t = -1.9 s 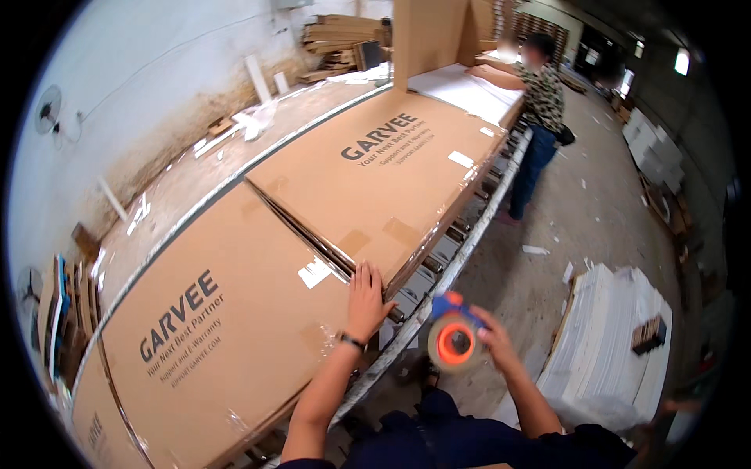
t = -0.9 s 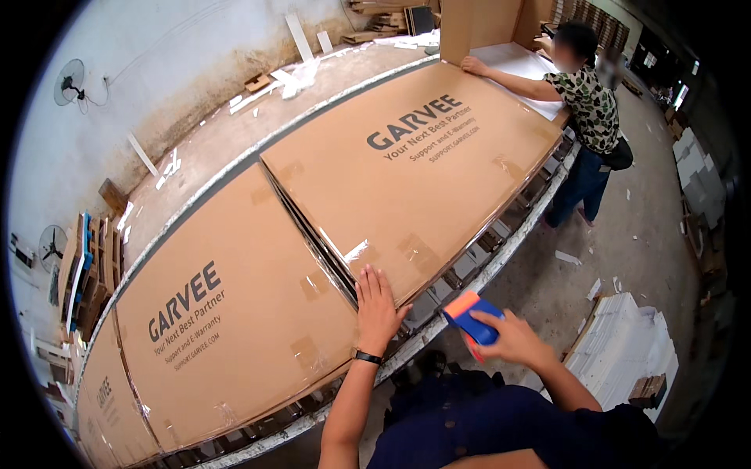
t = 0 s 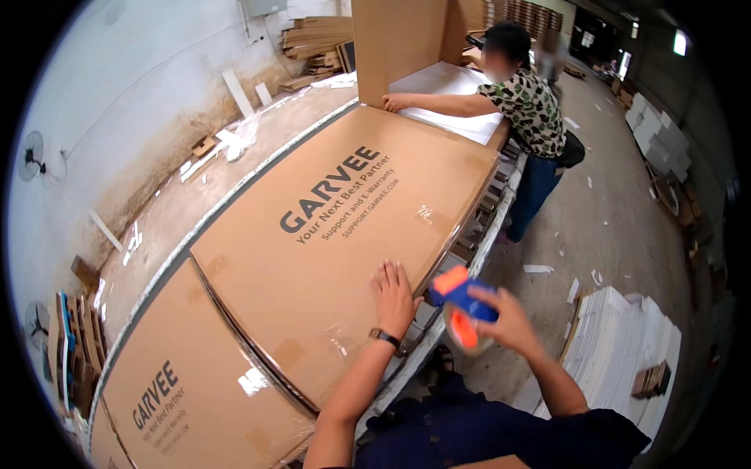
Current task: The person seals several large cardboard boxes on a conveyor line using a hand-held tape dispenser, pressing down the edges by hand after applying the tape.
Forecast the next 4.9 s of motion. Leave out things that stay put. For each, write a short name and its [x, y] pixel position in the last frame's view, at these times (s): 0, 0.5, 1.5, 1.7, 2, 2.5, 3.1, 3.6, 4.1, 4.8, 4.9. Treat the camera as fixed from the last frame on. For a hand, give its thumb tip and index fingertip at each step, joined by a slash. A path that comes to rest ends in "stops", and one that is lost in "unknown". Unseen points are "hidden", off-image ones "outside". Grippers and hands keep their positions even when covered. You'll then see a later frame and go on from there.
blue and orange tape dispenser: [464, 306] [437, 221] [472, 271] [459, 273] [463, 279] [523, 203] [479, 160] [515, 203] [511, 218] [560, 178] [548, 132]
left hand: [421, 304]/[396, 269] [429, 285]/[404, 258] [431, 274]/[405, 247] [447, 256]/[422, 223] [449, 257]/[429, 223] [465, 232]/[441, 203] [474, 212]/[454, 189] [478, 206]/[457, 185] [480, 208]/[458, 186] [484, 154]/[467, 140] [489, 163]/[475, 141]
right hand: [469, 324]/[472, 290] [429, 217]/[425, 204] [472, 289]/[467, 267] [449, 292]/[444, 271] [462, 295]/[458, 276] [533, 207]/[522, 193] [476, 158]/[469, 155] [518, 214]/[509, 199] [514, 227]/[508, 213] [571, 181]/[558, 169] [565, 140]/[552, 125]

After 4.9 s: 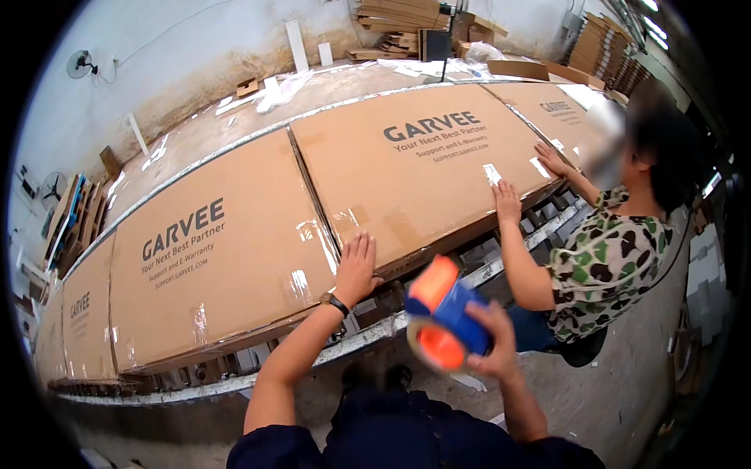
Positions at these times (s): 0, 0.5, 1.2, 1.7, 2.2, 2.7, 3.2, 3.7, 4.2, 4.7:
blue and orange tape dispenser: [446, 314] [402, 219] [428, 290] [492, 271] [505, 192] [531, 260] [504, 257] [553, 140] [549, 178] [559, 211]
left hand: [379, 277]/[371, 239] [376, 273]/[375, 246] [381, 290]/[373, 252] [449, 230]/[431, 203] [472, 236]/[464, 200] [469, 235]/[458, 198] [483, 239]/[473, 204] [524, 209]/[517, 177] [515, 210]/[512, 177] [530, 209]/[521, 179]
right hand: [465, 349]/[474, 303] [395, 212]/[405, 204] [410, 308]/[418, 286] [497, 276]/[504, 257] [497, 180]/[496, 177] [527, 277]/[526, 254] [500, 262]/[500, 252] [558, 144]/[558, 134] [550, 182]/[545, 177] [561, 227]/[558, 213]

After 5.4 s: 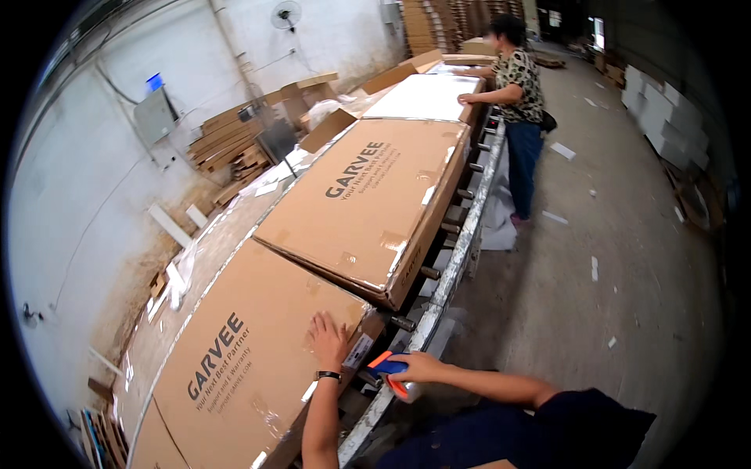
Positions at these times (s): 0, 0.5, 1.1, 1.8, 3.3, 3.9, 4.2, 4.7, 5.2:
blue and orange tape dispenser: [393, 373] [423, 158] [399, 251] [464, 286] [598, 279] [509, 167] [469, 114] [438, 122] [438, 122]
left hand: [346, 325]/[326, 311] [391, 288]/[369, 267] [395, 284]/[369, 267] [393, 281]/[372, 268] [424, 254]/[410, 239] [433, 222]/[429, 218] [445, 224]/[435, 213] [437, 227]/[422, 218] [433, 223]/[433, 218]
right hand: [395, 376]/[391, 360] [439, 174]/[431, 144] [395, 253]/[390, 241] [464, 297]/[453, 277] [608, 275]/[598, 276] [517, 178]/[516, 163] [477, 132]/[471, 114] [462, 163]/[454, 157] [448, 178]/[439, 173]

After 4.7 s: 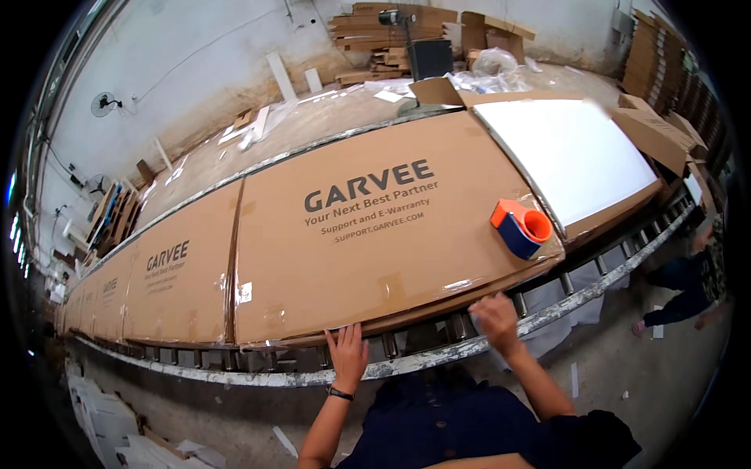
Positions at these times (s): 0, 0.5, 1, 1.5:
left hand: [366, 342]/[357, 322] [362, 338]/[360, 336] [370, 338]/[370, 306] [371, 330]/[369, 301]
right hand: [480, 313]/[475, 300] [442, 311]/[441, 295] [442, 313]/[441, 299] [489, 268]/[491, 253]

